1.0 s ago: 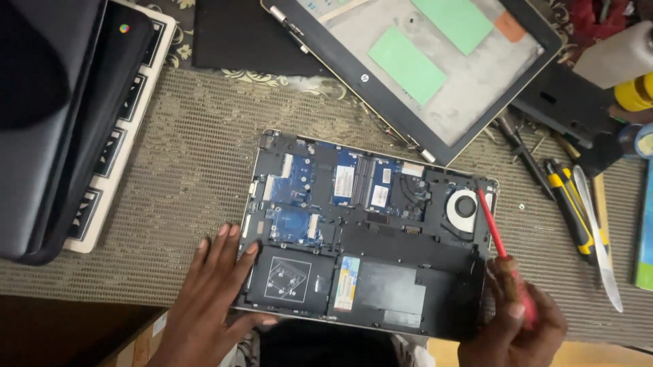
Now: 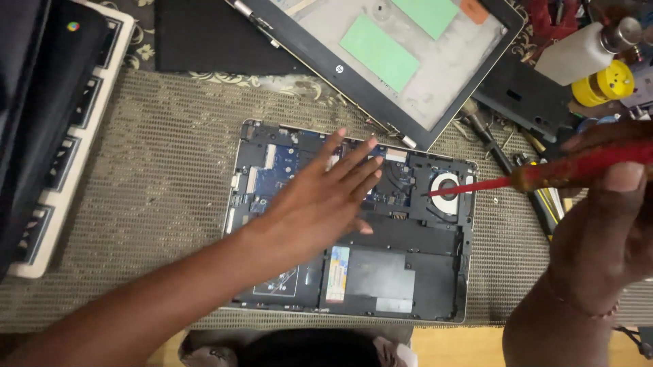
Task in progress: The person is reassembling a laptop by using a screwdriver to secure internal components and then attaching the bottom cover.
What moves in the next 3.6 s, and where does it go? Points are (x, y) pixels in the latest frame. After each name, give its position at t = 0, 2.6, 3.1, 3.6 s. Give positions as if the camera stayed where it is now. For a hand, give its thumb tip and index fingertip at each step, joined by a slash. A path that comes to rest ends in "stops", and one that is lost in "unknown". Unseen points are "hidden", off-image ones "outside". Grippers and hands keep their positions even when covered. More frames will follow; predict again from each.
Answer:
red screwdriver: (531, 178) (454, 180) (458, 197) (461, 211)
left hand: (364, 240)/(379, 175) (362, 229)/(388, 175) stops
right hand: (628, 169)/(578, 160) (420, 185)/(390, 169) unknown

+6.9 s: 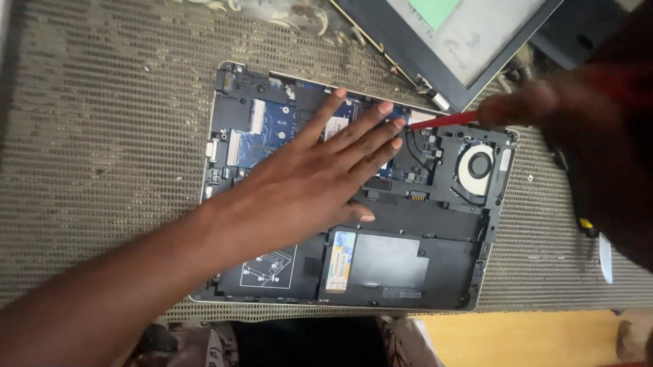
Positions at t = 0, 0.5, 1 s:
red screwdriver: (500, 110) (497, 154) (496, 168)
left hand: (372, 222)/(403, 142) outside (91, 184)/(96, 187)

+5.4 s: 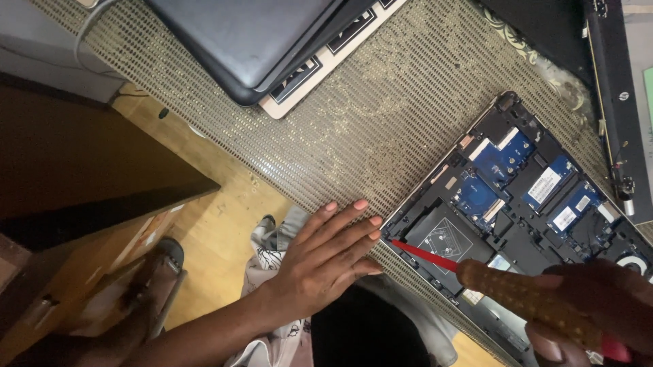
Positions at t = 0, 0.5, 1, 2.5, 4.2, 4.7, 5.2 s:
left hand: (385, 269)/(380, 234) (387, 270)/(382, 235) (388, 270)/(384, 233) (396, 257)/(392, 237) (431, 272)/(442, 264) (422, 295)/(443, 283) (408, 266)/(416, 254)

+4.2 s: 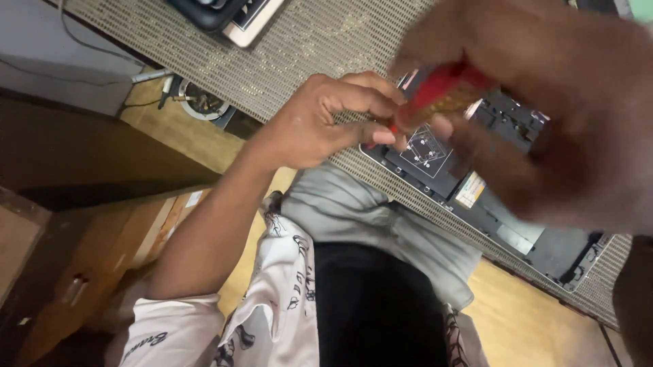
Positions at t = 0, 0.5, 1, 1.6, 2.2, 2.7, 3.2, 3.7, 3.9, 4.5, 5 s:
red screwdriver: hidden hidden (403, 148) (473, 152) (588, 158) outside outside outside outside outside outside
left hand: (393, 140)/(404, 133) (386, 159)/(407, 148) (380, 155)/(385, 140) (347, 149)/(325, 151) (396, 123)/(412, 102) outside outside outside outside outside outside

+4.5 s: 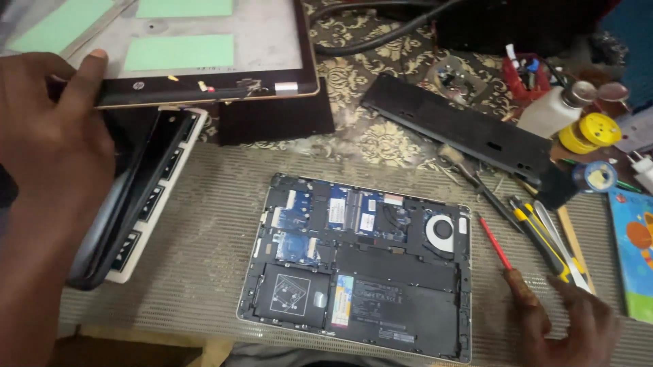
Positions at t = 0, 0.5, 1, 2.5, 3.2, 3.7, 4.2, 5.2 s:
HP laptop screen housing with green patches: (153, 31) (103, 51) (101, 66) (138, 17) (193, 59) (205, 78) (208, 88) (215, 76)
black rectangular cover panel: (276, 117) (276, 117) (266, 112) (537, 243) (516, 308) (429, 326) (414, 319) (403, 294)
left hand: (81, 77)/(100, 49) (68, 72)/(88, 55) (79, 79)/(97, 60) (118, 24)/outside (178, 100)/(179, 84) (215, 121)/(188, 92) (245, 141)/(223, 98) outside/(364, 286)
right hand: (532, 292)/(553, 279) (366, 186)/(358, 154) (290, 130)/(285, 81) (585, 245)/(597, 244) (529, 359)/(549, 334) outside/(446, 345) (440, 366)/outside (467, 356)/(477, 325)

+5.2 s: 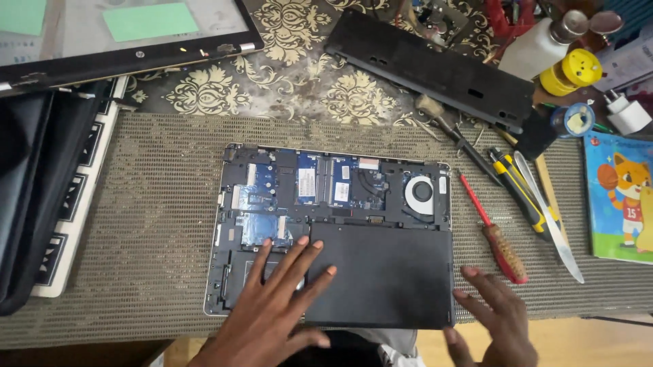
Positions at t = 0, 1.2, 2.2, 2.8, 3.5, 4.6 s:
black rectangular cover panel: (380, 276) (365, 266) (373, 265) (373, 263) (373, 275) (379, 262)
left hand: (333, 347)/(337, 268) (321, 326)/(311, 255) (344, 282)/(349, 216) (332, 275)/(346, 212) (333, 274)/(342, 211) (316, 249)/(291, 161)
right hand: (447, 323)/(457, 293) (364, 273)/(374, 213) (389, 265)/(401, 216) (357, 297)/(362, 233) (360, 303)/(366, 242) (428, 226)/(430, 182)

